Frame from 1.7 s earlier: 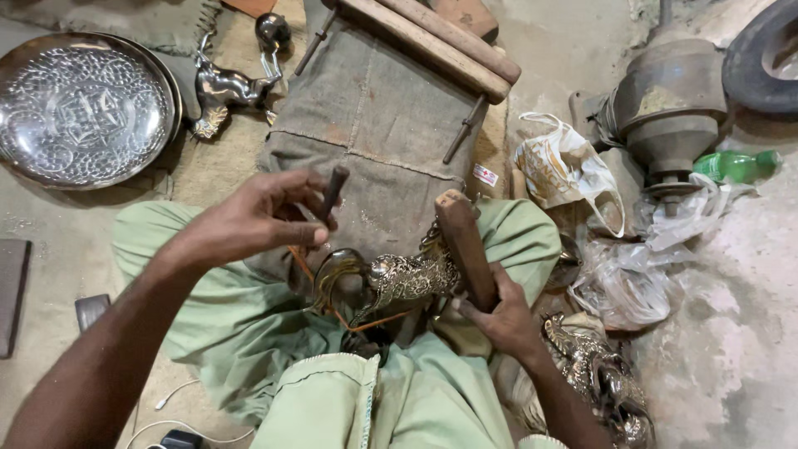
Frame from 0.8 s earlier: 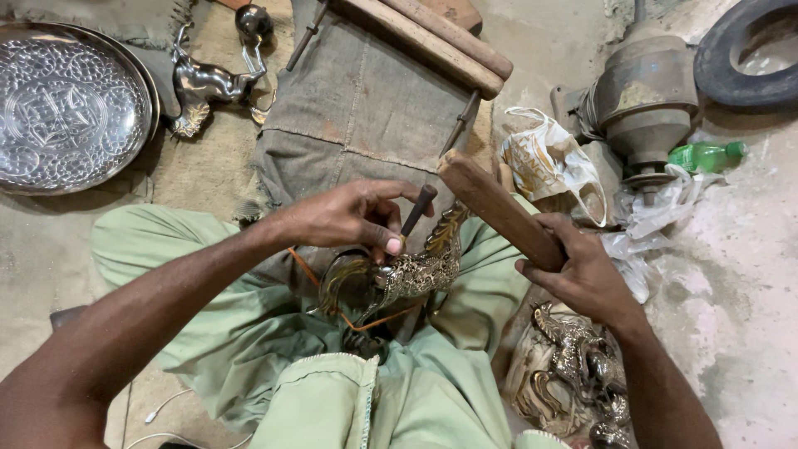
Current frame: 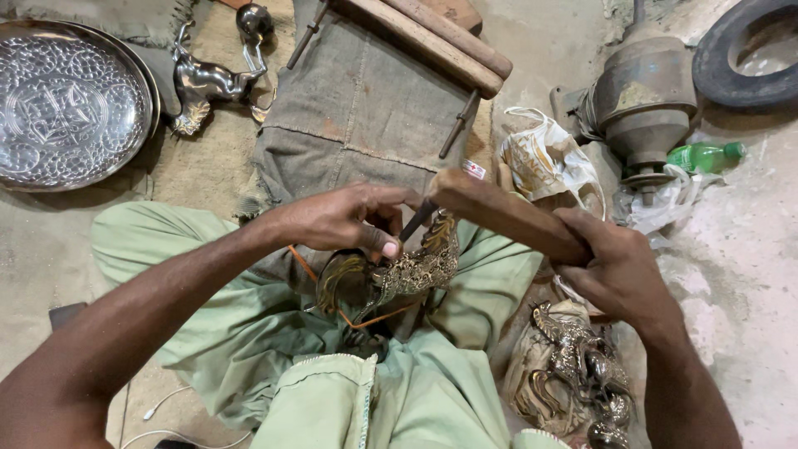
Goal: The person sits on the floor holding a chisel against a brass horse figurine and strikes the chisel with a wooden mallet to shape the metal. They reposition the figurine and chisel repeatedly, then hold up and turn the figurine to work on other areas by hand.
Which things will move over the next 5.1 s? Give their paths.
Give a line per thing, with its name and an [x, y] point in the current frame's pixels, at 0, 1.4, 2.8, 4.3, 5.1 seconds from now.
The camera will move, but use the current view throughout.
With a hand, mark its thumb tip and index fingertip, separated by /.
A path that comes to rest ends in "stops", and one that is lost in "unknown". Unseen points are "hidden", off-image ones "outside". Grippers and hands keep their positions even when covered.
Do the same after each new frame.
dark-handled chisel: [413, 224] [411, 242] [412, 252] [414, 258] [415, 263]
wooden mallet: [509, 217] [506, 225] [508, 241] [548, 250] [603, 235]
left hand: [399, 255]/[429, 211] [395, 265]/[429, 221] [399, 270]/[433, 236] [397, 277]/[433, 244] [395, 278]/[436, 251]
right hand: [549, 267]/[554, 212] [547, 268]/[555, 217] [560, 272]/[561, 229] [572, 276]/[585, 236] [562, 271]/[580, 242]

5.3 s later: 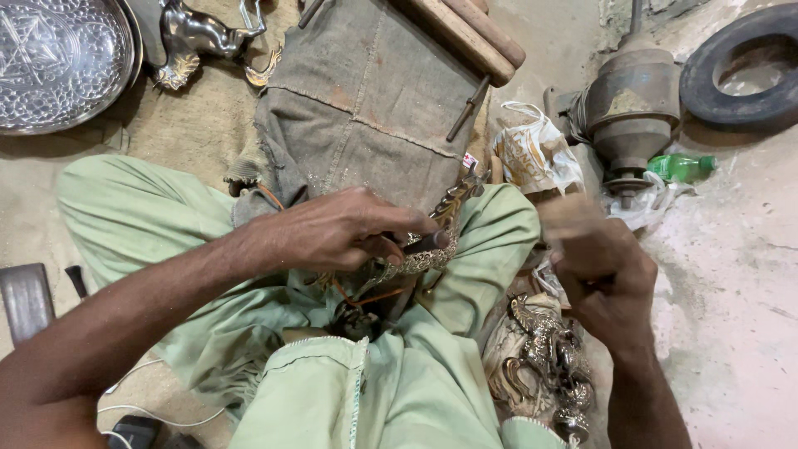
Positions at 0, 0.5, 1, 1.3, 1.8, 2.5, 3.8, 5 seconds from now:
dark-handled chisel: [420, 246] [418, 244] [415, 257] [401, 222] [411, 242] [411, 247] [407, 247] [416, 227]
wooden mallet: [580, 237] [544, 250] [537, 264] [522, 254] [510, 225] [617, 237] [621, 262] [538, 239]
left hand: [394, 252]/[443, 233] [396, 255]/[437, 235] [362, 254]/[432, 243] [386, 244]/[425, 222] [381, 267]/[415, 231] [367, 259]/[415, 234] [375, 259]/[410, 234] [402, 248]/[428, 212]
right hand: [560, 259]/[581, 234] [560, 262]/[573, 238] [558, 266]/[569, 249] [559, 266]/[573, 245] [534, 259]/[559, 232] [560, 252]/[577, 236] [569, 273]/[582, 248] [555, 283]/[585, 247]

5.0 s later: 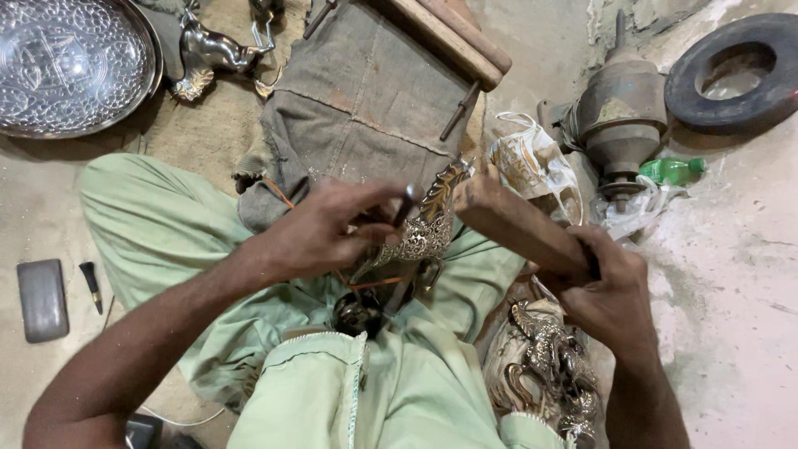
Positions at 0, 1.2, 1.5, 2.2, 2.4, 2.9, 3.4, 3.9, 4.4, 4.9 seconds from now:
dark-handled chisel: [403, 210] [422, 215] [421, 210] [420, 206] [418, 204] [412, 201] [370, 168] [370, 185] [361, 194] [356, 215]
wooden mallet: [524, 228] [519, 220] [564, 203] [533, 214] [536, 207] [510, 209] [516, 175] [507, 177] [521, 165] [505, 187]
left hand: [390, 231]/[413, 195] [397, 236]/[440, 206] [394, 234]/[438, 205] [396, 228]/[434, 205] [394, 226]/[434, 199] [389, 223]/[430, 189] [356, 201]/[388, 167] [347, 215]/[384, 171] [348, 223]/[374, 171] [342, 235]/[372, 194]
right hand: [542, 271]/[569, 234] [533, 255]/[543, 222] [544, 251]/[558, 219] [538, 246]/[554, 218] [536, 244]/[550, 217] [536, 247]/[537, 202] [516, 238]/[526, 201] [530, 229]/[532, 179] [565, 210]/[556, 147] [560, 197]/[546, 142]

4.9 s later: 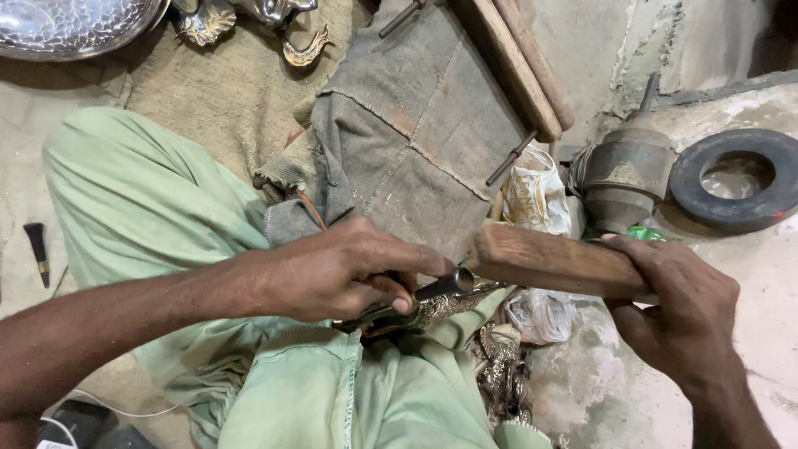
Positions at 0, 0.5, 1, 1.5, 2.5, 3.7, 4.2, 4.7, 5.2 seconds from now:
dark-handled chisel: [439, 288] [442, 309] [437, 290] [438, 309] [377, 273] [439, 192] [516, 158] [522, 186] [519, 192]
wooden mallet: [561, 262] [569, 307] [589, 275] [683, 233] [555, 242] [531, 266] [560, 221] [559, 204] [586, 207]
engraved brass horse figurine: [436, 307] [436, 307] [436, 307] [436, 307] [439, 295] [449, 287] [459, 283] stops
left hand: [417, 303]/[464, 273] [406, 311]/[464, 294] [406, 307]/[454, 276] [393, 317]/[460, 296] [370, 313]/[359, 291] [437, 240]/[416, 207] [507, 188]/[506, 193] [506, 207]/[524, 196] [505, 210]/[521, 192]
right hand: [611, 289]/[624, 241] [618, 304]/[630, 269] [623, 299]/[648, 264] [616, 296]/[649, 256] [511, 276]/[540, 254] [478, 279]/[490, 263] [544, 267]/[556, 246] [555, 252]/[566, 223] [560, 264]/[573, 220]

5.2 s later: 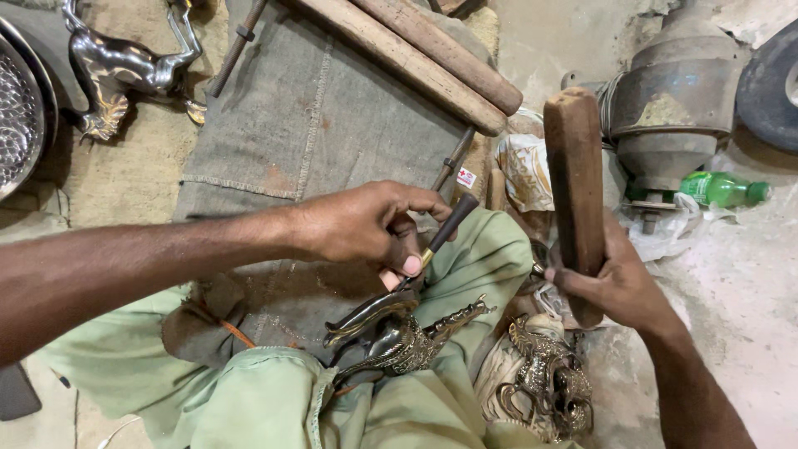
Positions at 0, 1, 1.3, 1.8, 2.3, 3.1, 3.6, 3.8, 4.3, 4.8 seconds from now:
dark-handled chisel: [444, 232] [447, 250] [436, 239] [440, 257] [419, 240] [405, 241] [407, 269] [403, 245] [417, 266] [394, 247]
wooden mallet: [577, 200] [551, 232] [601, 183] [583, 202] [529, 213] [561, 136] [516, 221] [586, 149] [523, 211] [508, 198]
left hand: [419, 268]/[454, 225] [418, 286]/[456, 235] [414, 282]/[445, 224] [411, 296]/[446, 241] [403, 287]/[429, 236] [391, 289]/[417, 232] [384, 303]/[410, 262] [384, 290]/[405, 261] [386, 302]/[413, 259] [375, 290]/[395, 257]
right hand: [550, 280]/[564, 217] [571, 292]/[579, 245] [579, 279]/[592, 230] [566, 284]/[573, 238] [567, 263]/[570, 208] [564, 237]/[557, 189] [557, 238]/[563, 186] [567, 226]/[596, 178] [582, 239]/[593, 198] [565, 243]/[570, 192]

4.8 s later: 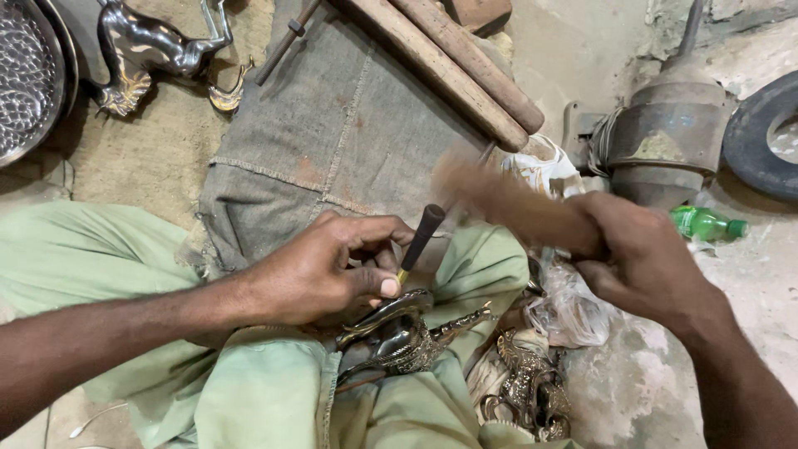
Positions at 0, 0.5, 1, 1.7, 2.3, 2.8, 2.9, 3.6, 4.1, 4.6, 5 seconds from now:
dark-handled chisel: [418, 243] [417, 257] [403, 242] [397, 254] [397, 263] [395, 266] [396, 273] [384, 243] [306, 401] [291, 297] [155, 376]
wooden mallet: [521, 210] [521, 216] [529, 183] [587, 139] [539, 209] [535, 196] [515, 227] [446, 345] [446, 345] hidden hidden
engraved brass horse figurine: [405, 347] [405, 347] [405, 347] [405, 347] [405, 347] [405, 347] [405, 347] [418, 335] [454, 406] outside outside
left hand: [398, 283]/[417, 253] [396, 292]/[420, 265] [388, 291]/[415, 260] [383, 295]/[403, 269] [377, 305]/[398, 278] [375, 303]/[399, 277] [374, 311]/[403, 278] [384, 277]/[360, 267] [328, 400]/outside [412, 264]/[340, 333] [235, 383]/[191, 437]
right hand: [571, 256]/[580, 208] [581, 252]/[584, 206] [563, 239]/[571, 184] [573, 256]/[576, 210] [558, 259]/[571, 218] [552, 269]/[554, 231] [545, 272]/[552, 231] [487, 304]/[466, 290] [542, 308]/[515, 284] [749, 381]/[739, 323] outside

